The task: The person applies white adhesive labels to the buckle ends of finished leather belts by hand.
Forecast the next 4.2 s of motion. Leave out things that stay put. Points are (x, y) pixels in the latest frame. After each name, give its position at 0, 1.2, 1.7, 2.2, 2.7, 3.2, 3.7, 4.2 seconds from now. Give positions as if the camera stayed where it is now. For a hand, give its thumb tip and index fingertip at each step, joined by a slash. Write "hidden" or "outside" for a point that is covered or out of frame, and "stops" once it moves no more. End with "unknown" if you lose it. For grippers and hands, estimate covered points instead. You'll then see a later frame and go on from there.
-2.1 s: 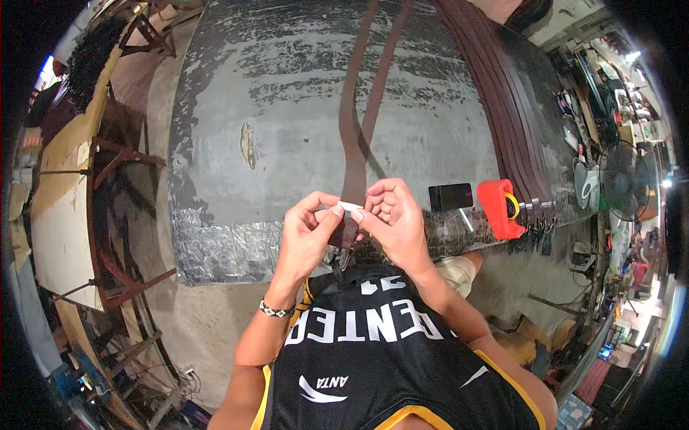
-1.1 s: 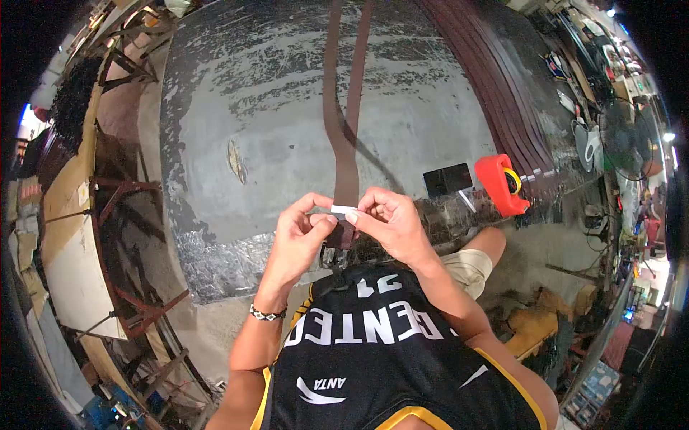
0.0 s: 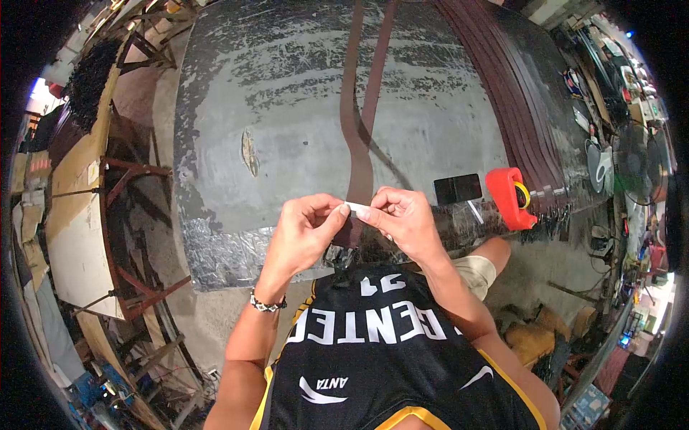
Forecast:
brown leather belt with buckle: (348, 116) (362, 120) (366, 120) (368, 128) (389, 109) (405, 85) (409, 90) (411, 87)
left hand: (347, 209)/(348, 215) (358, 224)/(364, 211) (365, 223)/(370, 218) (358, 215)/(365, 215) (349, 210)/(352, 213) (352, 216)/(354, 223) stops
right hand: (361, 212)/(370, 219) (368, 210)/(378, 217) (374, 211)/(385, 218) (374, 205)/(381, 212) (506, 203)/(499, 206) (536, 219)/(532, 221) (537, 219)/(536, 216) (534, 219)/(531, 218)

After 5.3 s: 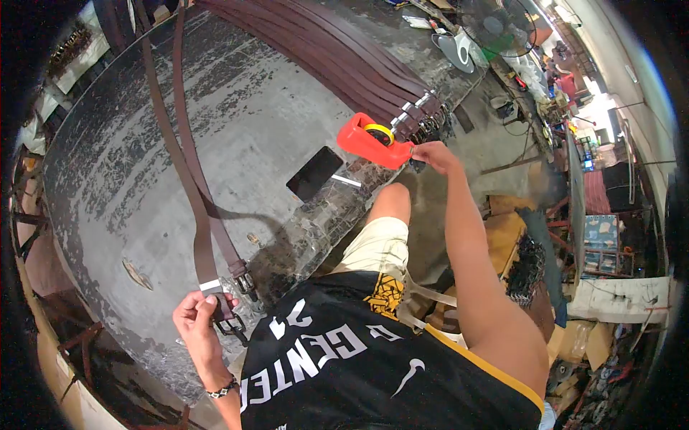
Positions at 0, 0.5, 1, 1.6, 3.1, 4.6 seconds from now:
brown leather belt with buckle: (179, 159) (182, 153) (181, 156) (178, 162) (168, 214) (169, 218)
white and grey label strip: (210, 286) (214, 282) (215, 283) (219, 280) (235, 272) (232, 271)
left hand: (209, 297)/(215, 298) (215, 292)/(219, 299) (215, 294)/(220, 295) (217, 291)/(224, 294) (243, 279)/(244, 282) (238, 281)/(243, 282)
right hand: (416, 149)/(412, 150) (417, 149)/(413, 149) (417, 150)/(413, 149) (411, 161)/(407, 157) (237, 274)/(221, 238) (236, 271)/(222, 232)

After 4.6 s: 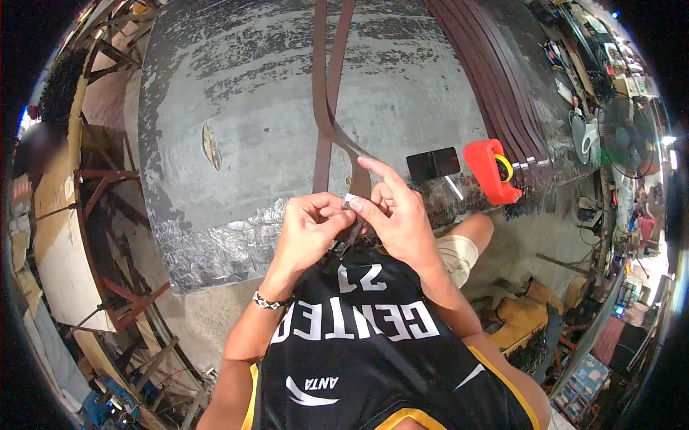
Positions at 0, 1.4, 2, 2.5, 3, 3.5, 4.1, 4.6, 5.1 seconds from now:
white and grey label strip: (351, 200) (342, 202) (342, 200) (342, 202) (338, 198) (338, 200) (334, 201) (335, 202) (343, 200)
left hand: (350, 213)/(352, 216) (339, 201)/(340, 208) (340, 209)/(334, 208) (338, 206)/(327, 211) (329, 196)/(326, 201) (333, 202)/(334, 204) (318, 201)/(333, 205) (320, 197)/(333, 203) (337, 202)/(341, 206)
right hand: (357, 203)/(366, 161) (350, 202)/(352, 206) (353, 201)/(356, 206) (351, 203)/(353, 208) (350, 200)/(352, 204) (345, 200)/(347, 205) (345, 201)/(346, 206) (348, 202)/(348, 204) (352, 200)/(353, 204)

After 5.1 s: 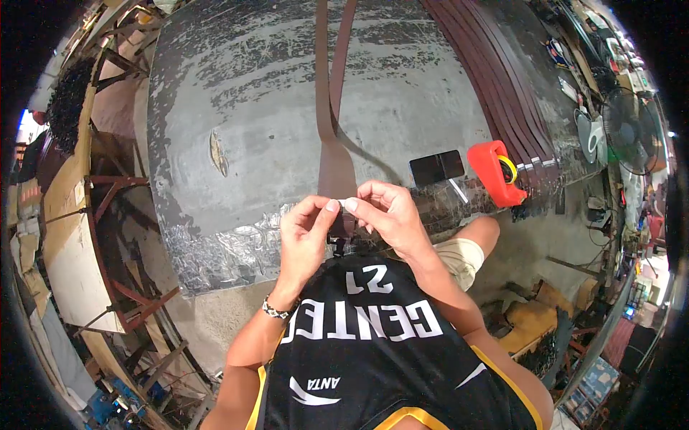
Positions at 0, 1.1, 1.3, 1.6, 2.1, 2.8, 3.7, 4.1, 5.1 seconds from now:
left hand: (335, 206)/(340, 210) (329, 206)/(338, 213) (333, 208)/(340, 217) (329, 211)/(335, 216) (336, 224)/(330, 221) (341, 214)/(331, 217) (342, 209)/(342, 217) (336, 206)/(337, 214) (336, 210)/(339, 214)
right hand: (349, 203)/(351, 207) (352, 206)/(357, 213) (350, 210)/(359, 217) (352, 209)/(360, 216) (350, 216)/(359, 222) (356, 211)/(367, 218) (355, 209)/(359, 215) (366, 203)/(362, 210) (358, 205)/(355, 208)

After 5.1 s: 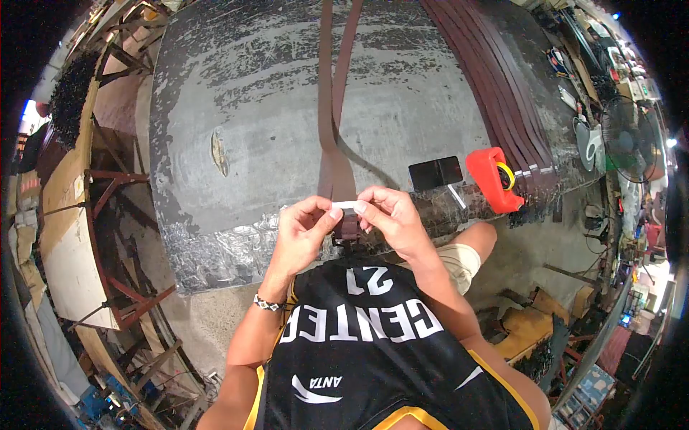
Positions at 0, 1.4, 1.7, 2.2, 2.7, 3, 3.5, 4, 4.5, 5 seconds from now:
brown leather belt with buckle: (325, 116) (321, 100) (308, 97) (299, 119) (309, 97) (313, 90) (309, 99) stops
brown leather belt with buckle: (338, 104) (338, 104) (338, 104) (338, 104) (338, 104) (338, 104) (338, 104) (354, 89) (363, 82) (355, 85)
white and grey label strip: (344, 205) (332, 218) (307, 238) (281, 260) (293, 203) (292, 199) (291, 194) stops
left hand: (337, 211)/(339, 215) (318, 203)/(347, 207) (288, 221)/(293, 223) (277, 246)/(278, 249) (290, 192)/(292, 196) (297, 179)/(289, 179) (336, 220)/(316, 209) (323, 201)/(327, 190) (335, 182)/(337, 181) (319, 193)/(321, 193)
right hand: (358, 207)/(355, 210) (348, 216)/(345, 228) (348, 232)/(343, 236) (365, 219)/(364, 224) (364, 235)/(365, 235) (406, 217)/(404, 218) (459, 203)/(467, 198) (456, 205)/(464, 201) (454, 205)/(460, 204) (467, 205)/(467, 202)

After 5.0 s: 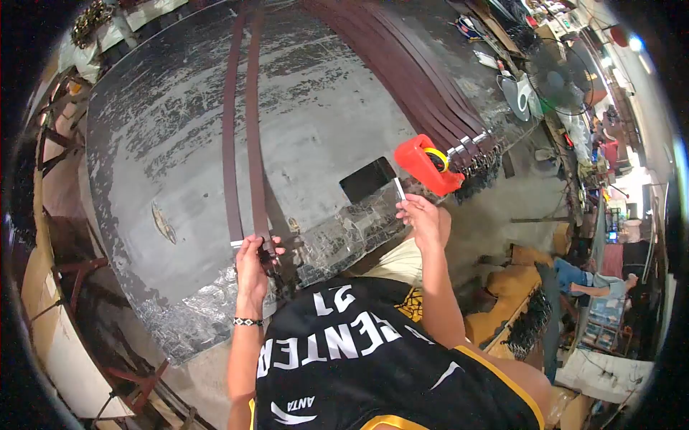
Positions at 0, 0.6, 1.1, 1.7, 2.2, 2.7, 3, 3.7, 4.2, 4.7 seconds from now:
brown leather belt with buckle: (253, 131) (238, 150) (223, 153) (226, 156) (229, 154) stops
white and grey label strip: (399, 190) (277, 228) (246, 245) (243, 247) (241, 248) (242, 252) (243, 251) (248, 251) stops
left hand: (259, 238)/(261, 237) (259, 255)/(263, 249) (244, 260)/(245, 252) (244, 254)/(249, 258) (240, 252)/(247, 258) (241, 256)/(248, 261) (241, 256)/(246, 263) (240, 255)/(247, 261) (244, 257)/(251, 263) (246, 258)/(253, 260)
right hand: (404, 202)/(405, 199) (284, 225)/(282, 226) (253, 241)/(254, 236) (251, 244)/(253, 239) (254, 244)/(257, 242) (256, 248)/(257, 246) (257, 249)/(258, 247) (269, 238)/(270, 236) (263, 250)/(268, 252) (261, 252)/(264, 257)

